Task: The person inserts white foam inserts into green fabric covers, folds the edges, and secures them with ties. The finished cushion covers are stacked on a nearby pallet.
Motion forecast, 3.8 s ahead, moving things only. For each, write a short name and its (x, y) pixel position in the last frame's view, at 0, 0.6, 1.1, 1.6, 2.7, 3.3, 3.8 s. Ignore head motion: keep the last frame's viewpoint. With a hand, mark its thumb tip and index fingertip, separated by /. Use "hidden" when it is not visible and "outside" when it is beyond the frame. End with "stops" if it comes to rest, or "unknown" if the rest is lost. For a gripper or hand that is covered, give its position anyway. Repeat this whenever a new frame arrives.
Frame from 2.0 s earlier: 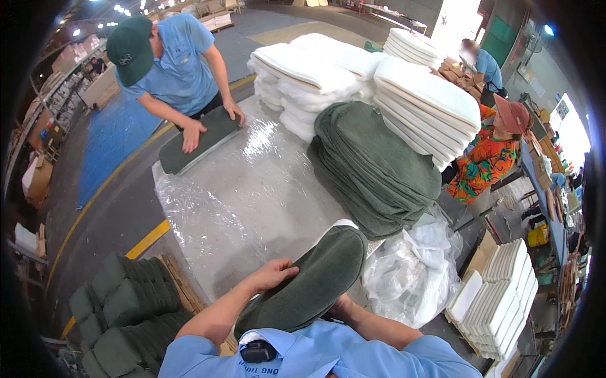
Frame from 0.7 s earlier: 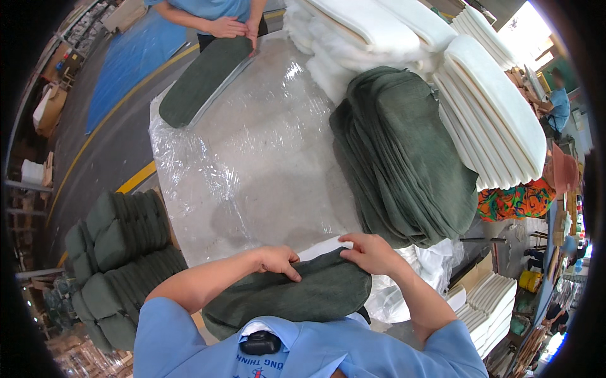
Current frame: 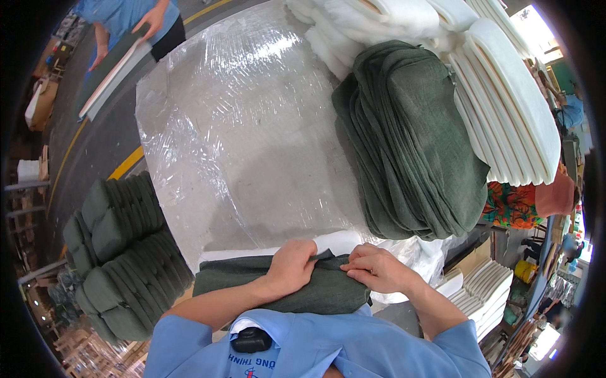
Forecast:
green cushion with white flap: (286, 284) (285, 288) (284, 293) (284, 294) (298, 285) (291, 274) (304, 278)
left hand: (313, 262)/(310, 257) (311, 273)/(309, 273) (333, 274)/(322, 263) (336, 276)/(332, 272) (329, 256)/(323, 248) (296, 256)/(289, 257) (320, 252)/(314, 246)
right hand: (350, 273)/(348, 270) (343, 263)/(333, 265) (350, 267)/(348, 260) (348, 269)/(334, 267) (336, 252)/(336, 248) (351, 259)/(340, 251) (357, 264)/(349, 250)

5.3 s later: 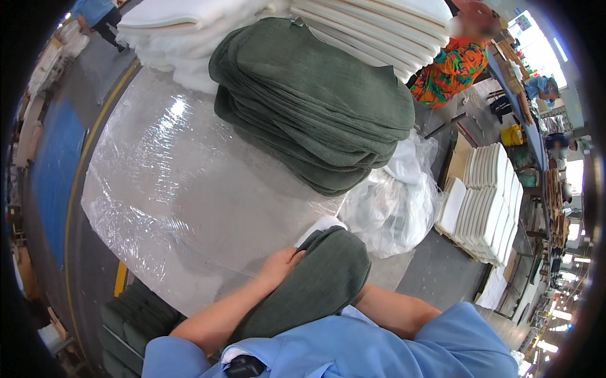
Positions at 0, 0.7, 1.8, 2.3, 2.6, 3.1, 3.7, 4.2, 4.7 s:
left hand: (305, 252)/(300, 260) (311, 245)/(301, 252) (323, 240)/(316, 236) (325, 240)/(321, 236) (332, 241)/(330, 240) (337, 241)/(335, 238) (334, 243)/(326, 237) (340, 247)/(331, 251) (340, 254)/(333, 254)
right hand: (336, 257)/(317, 249) (335, 263)/(321, 254) (333, 229)/(334, 232) (348, 224)/(343, 223) (340, 233)/(338, 232) (346, 235)/(345, 235) (338, 235)/(340, 235) (339, 239)/(340, 239) (342, 244)/(342, 243)

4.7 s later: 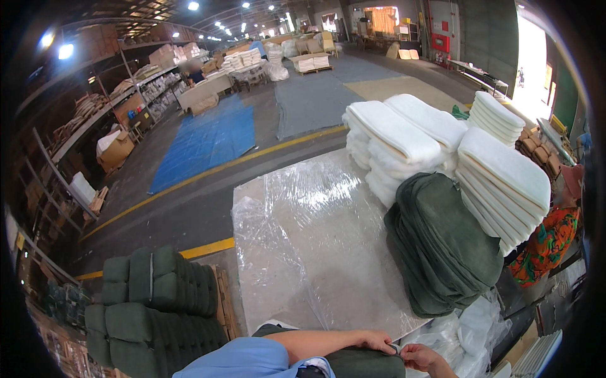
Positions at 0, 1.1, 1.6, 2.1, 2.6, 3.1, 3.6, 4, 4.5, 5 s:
green cushion with white flap: (346, 364) (354, 364) (352, 365) (347, 371) (352, 366) (357, 368) (355, 371) (359, 371) (363, 371) (358, 368)
left hand: (397, 355)/(389, 355) (400, 346)/(396, 345) (398, 349)/(390, 346) (393, 346)/(388, 344) (406, 341)/(400, 337) (402, 338)/(396, 335) (404, 348)/(397, 346) (402, 348)/(395, 346) (397, 348)/(393, 347) (381, 348)/(376, 345)
right hand: (400, 352)/(400, 353) (404, 346)/(399, 348) (403, 347)/(402, 348) (395, 348)/(394, 350) (410, 343)/(409, 345) (400, 343)/(398, 346) (403, 353)/(401, 355) (400, 354)/(398, 356) (384, 354)/(384, 354) (380, 349)/(380, 351)

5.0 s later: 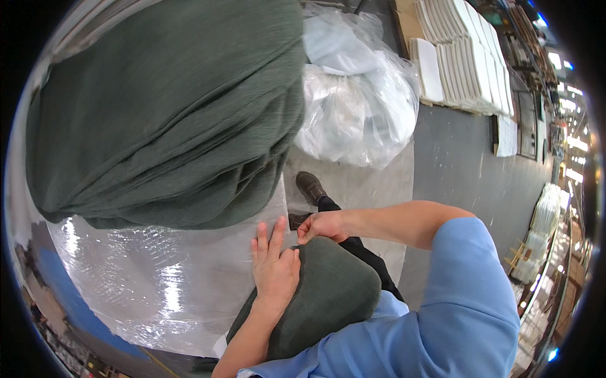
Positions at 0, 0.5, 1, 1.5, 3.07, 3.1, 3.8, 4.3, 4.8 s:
green cushion with white flap: (315, 298) (308, 299) (309, 296) (280, 283) hidden hidden (242, 314) (248, 306) (254, 296)
left hand: (296, 254)/(289, 261) (286, 255)/(278, 262) (305, 247)/(299, 233) (303, 243)/(294, 224) (307, 235)/(301, 218) (303, 233)/(296, 215) (305, 232)/(297, 214) (306, 235)/(297, 215) (303, 241)/(296, 225)
right hand: (296, 243)/(300, 243) (289, 240)/(293, 242) (335, 255)/(332, 234) (315, 235)/(321, 223) (322, 212)/(324, 215) (314, 210)/(316, 211) (310, 209)/(311, 207) (322, 210)/(322, 212) (318, 227)/(318, 227)

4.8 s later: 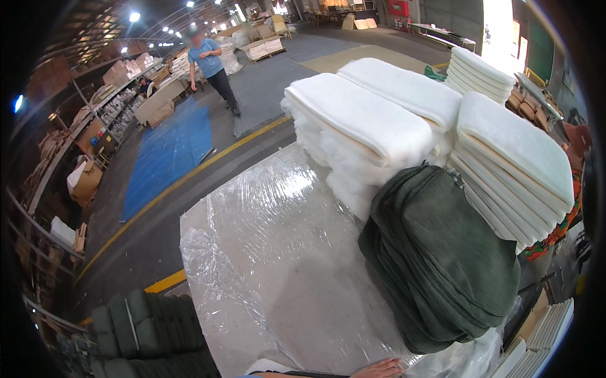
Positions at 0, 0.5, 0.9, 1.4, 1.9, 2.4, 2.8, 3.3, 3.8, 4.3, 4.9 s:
green cushion with white flap: (308, 374) (312, 376) (317, 374) (327, 370) (312, 371) outside outside outside outside outside outside
left hand: outside/(400, 375) outside/(399, 376) outside/(398, 377) (237, 352)/(237, 339) outside/(298, 374) outside/(254, 371) outside outside outside outside outside
right hand: outside outside outside/(375, 376) outside/(379, 376) (385, 375)/(382, 373) outside/(378, 366) outside/(354, 374) outside outside outside outside

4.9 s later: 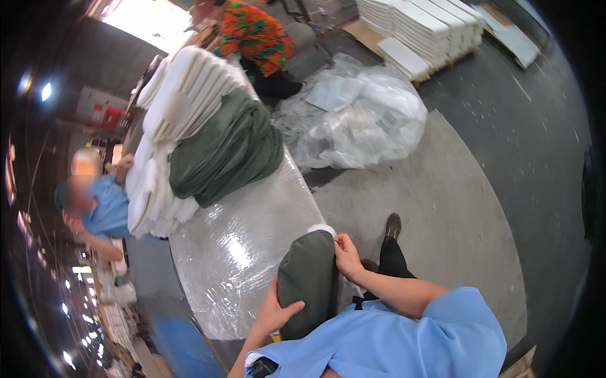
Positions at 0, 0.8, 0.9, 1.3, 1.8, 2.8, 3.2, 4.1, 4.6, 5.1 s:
green cushion with white flap: (307, 283) (307, 279) (309, 281) (307, 281) (318, 282) (366, 264) (366, 257) (372, 250) (376, 254) (387, 249)
left hand: (301, 300)/(282, 273) (336, 238)/(333, 236) (336, 242)/(332, 239) (335, 246)/(332, 242) (346, 254)/(339, 245) (374, 238)/(376, 235) (374, 240)/(379, 235) (380, 228)/(376, 231) (368, 230)/(366, 233) (384, 220)/(383, 228)
right hand: (331, 241)/(331, 241) (338, 240)/(338, 240) (339, 240)/(339, 240) (338, 258)/(338, 255) (353, 251)/(349, 254) (376, 230)/(365, 235) (372, 218)/(362, 227) (374, 207)/(365, 218) (374, 214)/(365, 225) (382, 207)/(375, 220)

